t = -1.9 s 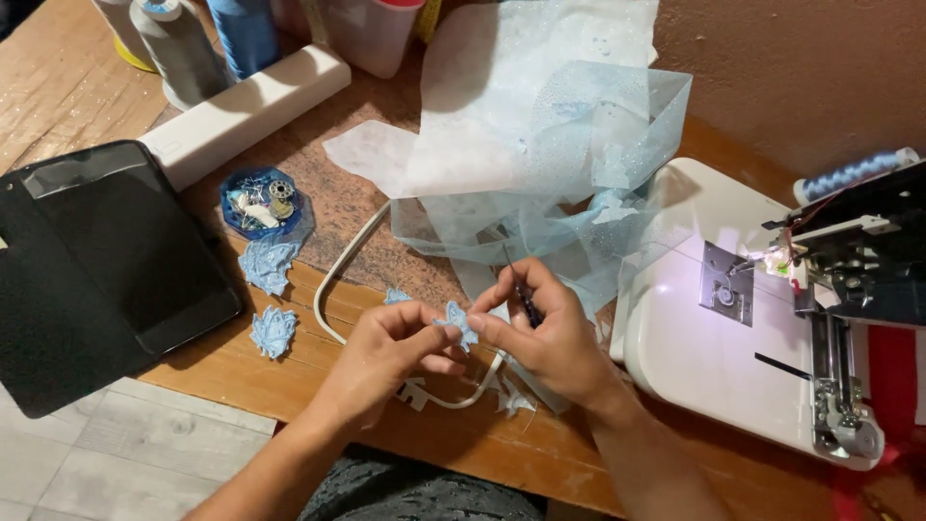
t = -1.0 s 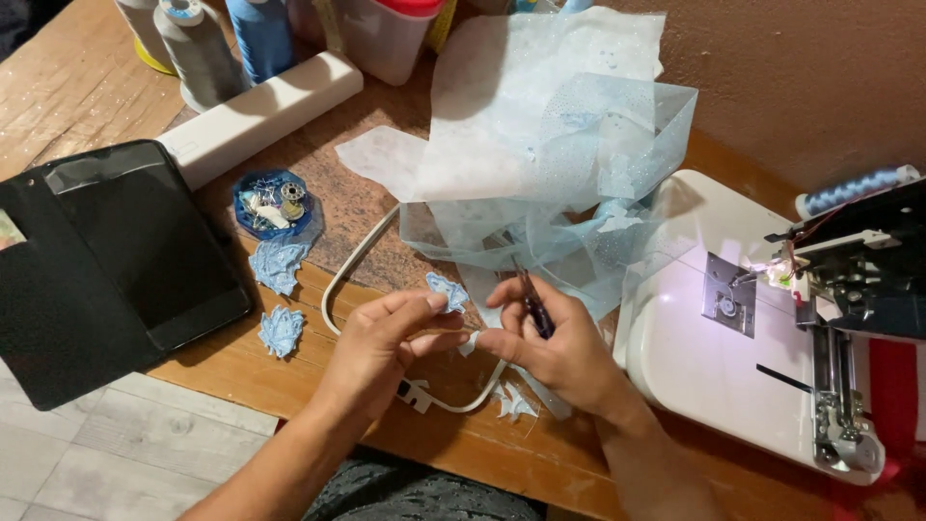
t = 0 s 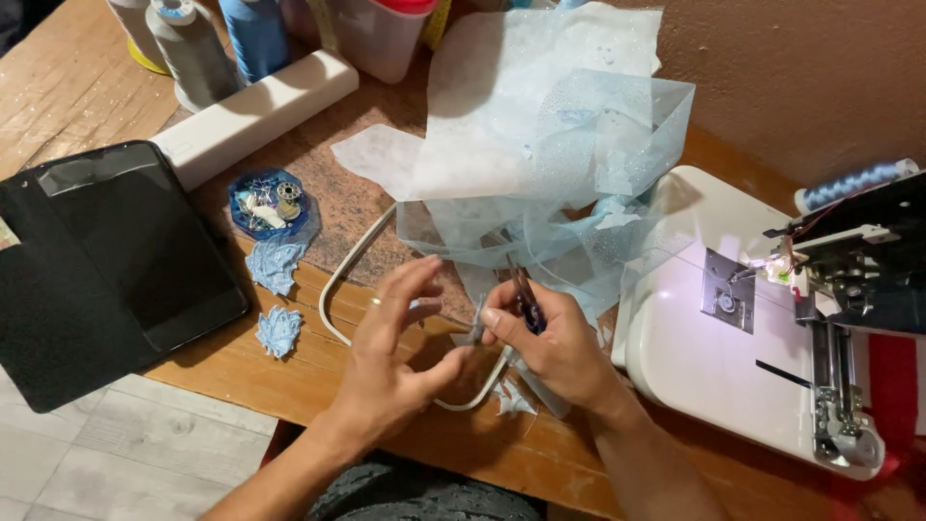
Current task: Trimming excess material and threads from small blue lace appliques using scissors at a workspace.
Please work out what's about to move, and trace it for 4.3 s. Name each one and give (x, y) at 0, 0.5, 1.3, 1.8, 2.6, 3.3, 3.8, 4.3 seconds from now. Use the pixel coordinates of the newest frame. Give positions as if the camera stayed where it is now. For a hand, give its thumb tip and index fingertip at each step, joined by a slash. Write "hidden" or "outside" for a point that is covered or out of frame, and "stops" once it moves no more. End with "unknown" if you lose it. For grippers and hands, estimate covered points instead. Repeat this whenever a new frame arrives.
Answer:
dark blue thread snips: (527, 300) (521, 313) (500, 324) (500, 324) (508, 317) (522, 340) (457, 352) (326, 280)
small blue lace applique: (477, 320) (463, 323) (457, 319) (458, 320) (460, 318) (482, 329) (438, 419) (289, 332)
left hand: (466, 348)/(443, 261) (459, 322)/(471, 321) (447, 312)/(456, 317) (453, 314)/(468, 315) (449, 310)/(465, 313) (463, 334)/(468, 315) (400, 428)/(425, 416) (234, 374)/(201, 378)
right hand: (484, 313)/(486, 321) (478, 322)/(482, 328) (481, 334)/(519, 336) (475, 330)/(519, 332) (483, 316)/(520, 331) (482, 337)/(480, 333) (431, 407)/(413, 386) (292, 319)/(295, 319)

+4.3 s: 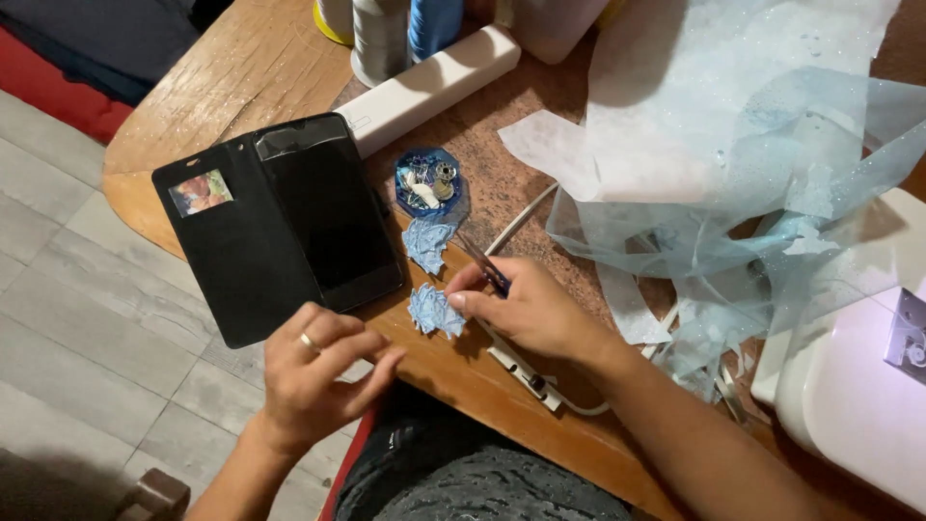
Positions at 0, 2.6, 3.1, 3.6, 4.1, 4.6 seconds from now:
dark blue thread snips: (485, 265) hidden hidden (769, 338) (682, 273) (685, 286)
small blue lace applique: (546, 295) (546, 295) (546, 295) (608, 284) (608, 303) (583, 282)
small blue lace applique: hidden (525, 277) (557, 263) stops
left hand: (406, 346)/(379, 345) (512, 277)/(518, 266) (537, 284)/(511, 266) (598, 283)/(586, 279) (605, 316)/(596, 291) (594, 302)/(584, 281)

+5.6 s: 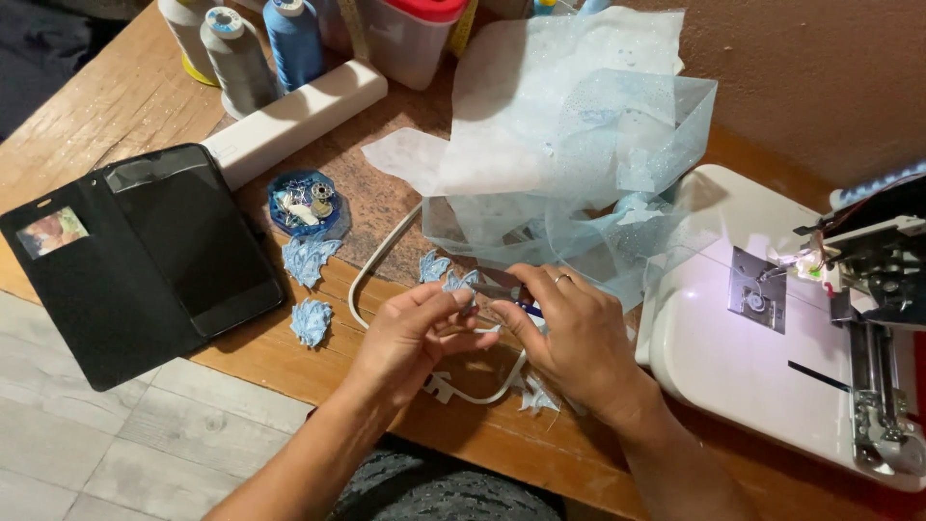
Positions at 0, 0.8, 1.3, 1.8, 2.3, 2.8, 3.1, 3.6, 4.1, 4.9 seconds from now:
dark blue thread snips: (512, 297) (511, 304) (503, 298) (504, 302) (507, 294) (523, 278) (531, 285) (513, 297) stops
left hand: (466, 296)/(469, 298) (471, 297)/(470, 283) (470, 292)/(470, 275) (469, 297)/(470, 280) (463, 281)/(474, 281) (469, 284)/(475, 286) (477, 295)/(471, 286) (482, 301)/(478, 292) (481, 296)/(477, 285) (483, 296)/(479, 282)

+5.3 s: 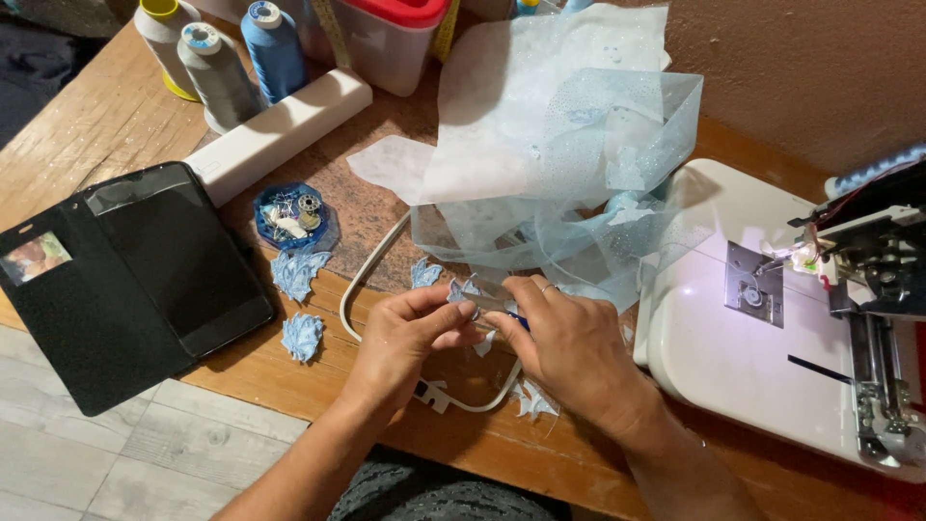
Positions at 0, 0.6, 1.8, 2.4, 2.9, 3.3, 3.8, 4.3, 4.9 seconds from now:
left hand: (474, 308)/(472, 294) (473, 307)/(472, 294) (474, 307)/(472, 297) (450, 295)/(463, 303) (454, 293)/(465, 303) (451, 297)/(462, 308) stops

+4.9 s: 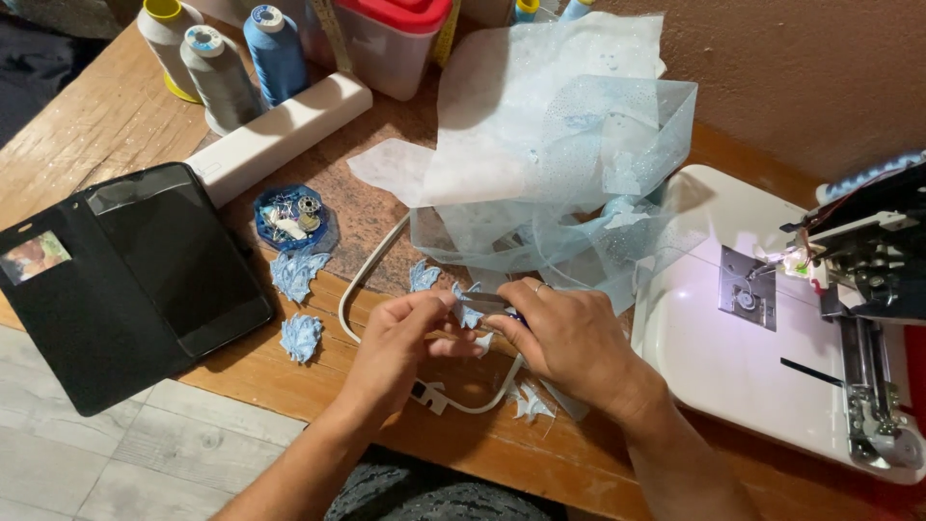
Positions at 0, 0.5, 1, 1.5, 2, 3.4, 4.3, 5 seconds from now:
dark blue thread snips: (496, 305) (495, 303) (495, 306) (527, 281) (549, 273) (513, 300) (538, 284) (550, 295)
small blue lace applique: (466, 305) (468, 306) (468, 307) (471, 310) (495, 297) (473, 290) (481, 297) (489, 309)
left hand: (453, 301)/(464, 314) (458, 310)/(469, 305) (457, 311)/(466, 308) (465, 313)/(470, 315) (476, 301)/(480, 296) (470, 303)/(474, 303) (478, 308)/(481, 308) (459, 313)/(475, 281)
right hand: (493, 318)/(500, 296) (492, 317)/(497, 296) (493, 315)/(496, 301) (494, 304)/(506, 273) (509, 281)/(524, 263) (503, 305)/(511, 295) (505, 294)/(511, 269) (509, 294)/(526, 274)

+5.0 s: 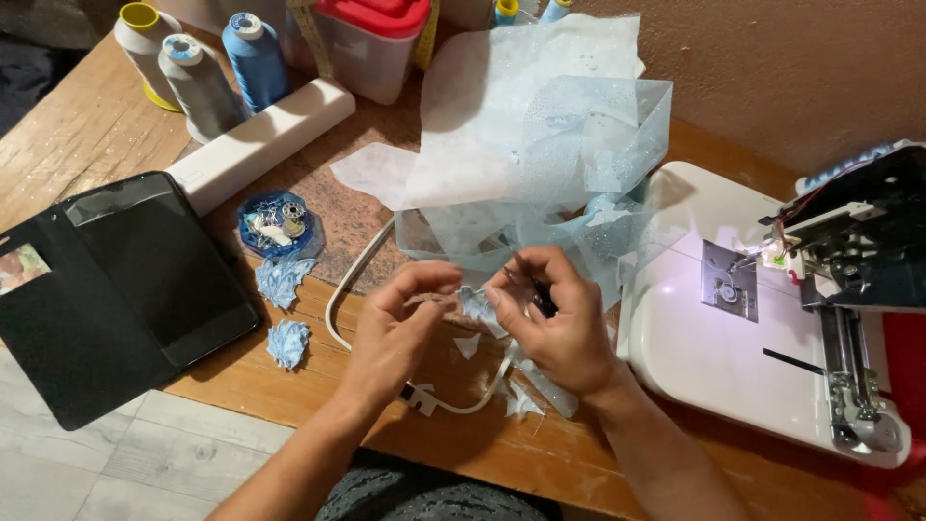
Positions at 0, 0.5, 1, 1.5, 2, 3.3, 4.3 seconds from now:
dark blue thread snips: (534, 287) (549, 277) (530, 274) (496, 290) (495, 288) (484, 290) (479, 289)
small blue lace applique: (475, 302) (481, 297) (464, 297) (438, 271) stops
left hand: (445, 307)/(460, 275) (455, 323)/(467, 289) (470, 312)/(469, 306) (450, 285)/(443, 290) stops
right hand: (493, 287)/(509, 267) (497, 282)/(515, 264) (510, 277)/(512, 258) (473, 305)/(496, 278) (472, 302)/(495, 276) (477, 305)/(492, 286) (474, 300)/(486, 285)

